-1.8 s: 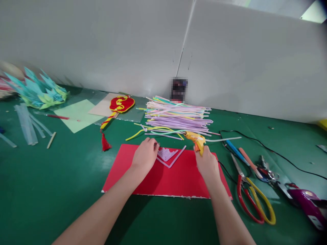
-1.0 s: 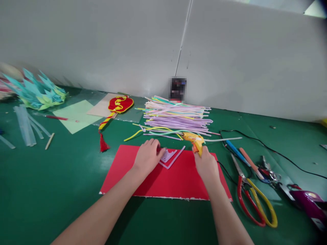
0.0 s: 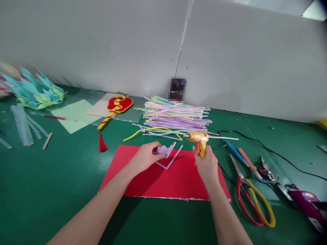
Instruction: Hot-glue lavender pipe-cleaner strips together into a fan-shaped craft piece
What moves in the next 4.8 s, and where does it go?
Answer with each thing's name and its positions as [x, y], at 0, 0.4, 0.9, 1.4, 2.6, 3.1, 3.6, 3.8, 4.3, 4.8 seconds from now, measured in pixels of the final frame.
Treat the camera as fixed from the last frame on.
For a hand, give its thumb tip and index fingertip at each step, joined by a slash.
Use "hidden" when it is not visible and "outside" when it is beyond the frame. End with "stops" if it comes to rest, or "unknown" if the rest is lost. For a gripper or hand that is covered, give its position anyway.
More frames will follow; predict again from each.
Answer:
yellow hot glue gun: [200, 140] [197, 145] [199, 146] [205, 146] [217, 150] [211, 149] [200, 150] stops
lavender pipe-cleaner fan piece: [165, 150] [173, 157] [177, 157] [177, 153] stops
left hand: [166, 155]/[162, 153] [173, 162]/[171, 160] [172, 153]/[172, 155] [164, 141]/[168, 148] [170, 150]/[170, 147] [169, 150]/[170, 151] [170, 150]/[170, 150] [170, 151]/[171, 150] stops
right hand: [194, 149]/[198, 152] [185, 153]/[189, 155] [186, 154]/[190, 159] [189, 151]/[191, 154] [196, 149]/[198, 153] [192, 151]/[194, 152] [185, 159]/[190, 160] stops

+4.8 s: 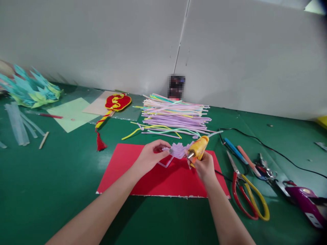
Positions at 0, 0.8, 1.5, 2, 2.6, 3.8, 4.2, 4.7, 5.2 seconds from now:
yellow hot glue gun: [199, 148] [191, 151] [190, 151] [191, 147] [192, 143] stops
lavender pipe-cleaner fan piece: [178, 150] [174, 150] [173, 151] [171, 151] [160, 139] stops
left hand: [170, 151]/[170, 149] [174, 157]/[174, 157] [175, 157]/[177, 156] [170, 158]/[171, 157] [162, 144]/[162, 142] stops
right hand: [184, 156]/[190, 158] [186, 162]/[186, 163] [184, 163]/[185, 163] [183, 158]/[186, 158] [185, 153]/[193, 150] [187, 156]/[192, 154] [188, 156]/[192, 154] [188, 156]/[192, 152] [189, 155]/[193, 151]

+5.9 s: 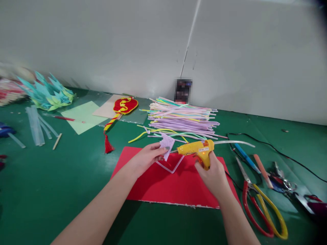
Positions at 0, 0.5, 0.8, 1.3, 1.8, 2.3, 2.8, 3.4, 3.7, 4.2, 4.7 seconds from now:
yellow hot glue gun: [199, 148] [199, 148] [200, 149] [199, 149] [198, 149] [198, 149] [199, 149] [202, 148] [203, 147] [206, 146] [207, 146]
right hand: [197, 161]/[201, 158] [198, 161]/[201, 158] [198, 161]/[201, 158] [198, 161]/[201, 159] [198, 161]/[200, 158] [198, 162]/[200, 159] [199, 161]/[201, 159] [200, 160]/[202, 157] [201, 159]/[204, 156] [203, 158]/[207, 157] [204, 158]/[207, 157]

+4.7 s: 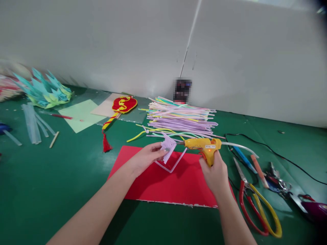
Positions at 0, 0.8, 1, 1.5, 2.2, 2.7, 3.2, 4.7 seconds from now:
lavender pipe-cleaner fan piece: [169, 146] [169, 150] [169, 150] [169, 150] [170, 153] [170, 154] [171, 158] [172, 161]
left hand: [168, 151]/[171, 148] [168, 153]/[170, 151] [167, 154]/[169, 151] [167, 153]/[169, 153] [168, 156]/[171, 157] [170, 158]/[172, 158] [169, 162]/[173, 164] [170, 166]/[173, 168]

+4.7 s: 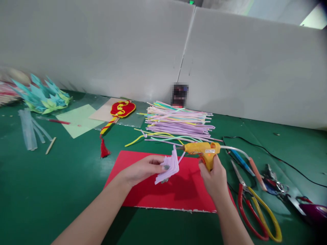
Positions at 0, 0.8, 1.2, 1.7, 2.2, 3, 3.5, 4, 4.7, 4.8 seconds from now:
lavender pipe-cleaner fan piece: [170, 165] [170, 165] [169, 164] [170, 164] [169, 163] [169, 162] [169, 162] stops
left hand: [168, 171]/[171, 173] [168, 170]/[171, 174] [167, 169]/[170, 173] [167, 169]/[169, 173] [167, 169]/[171, 172] [166, 167]/[170, 171] [167, 167]/[169, 169] [166, 165]/[169, 168] [166, 163]/[169, 166] [165, 162]/[168, 165]

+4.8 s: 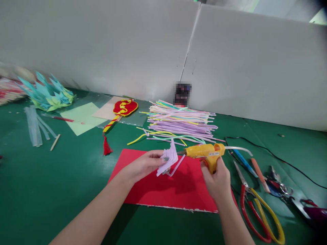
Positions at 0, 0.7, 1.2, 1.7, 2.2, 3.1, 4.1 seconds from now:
yellow hot glue gun: [208, 152] [192, 149] [186, 150] stops
lavender pipe-cleaner fan piece: [170, 158] [164, 150] [163, 147] [163, 146] [162, 143] [172, 152] [173, 156]
V-shaped lavender pipe-cleaner strip: [171, 175] [171, 175] [171, 175] [171, 175] [171, 188] [183, 166] [183, 166]
left hand: [168, 161]/[170, 164] [161, 153]/[164, 154] [161, 150]/[164, 150] [162, 151]/[165, 148] [162, 146]/[164, 144] [172, 156]/[175, 154] [173, 160]/[175, 159]
right hand: [202, 162]/[205, 161] [189, 158]/[198, 153] [185, 157]/[194, 151] [182, 163]/[182, 159] [173, 187]/[171, 188] [184, 164]/[184, 163] [183, 163]/[182, 164]

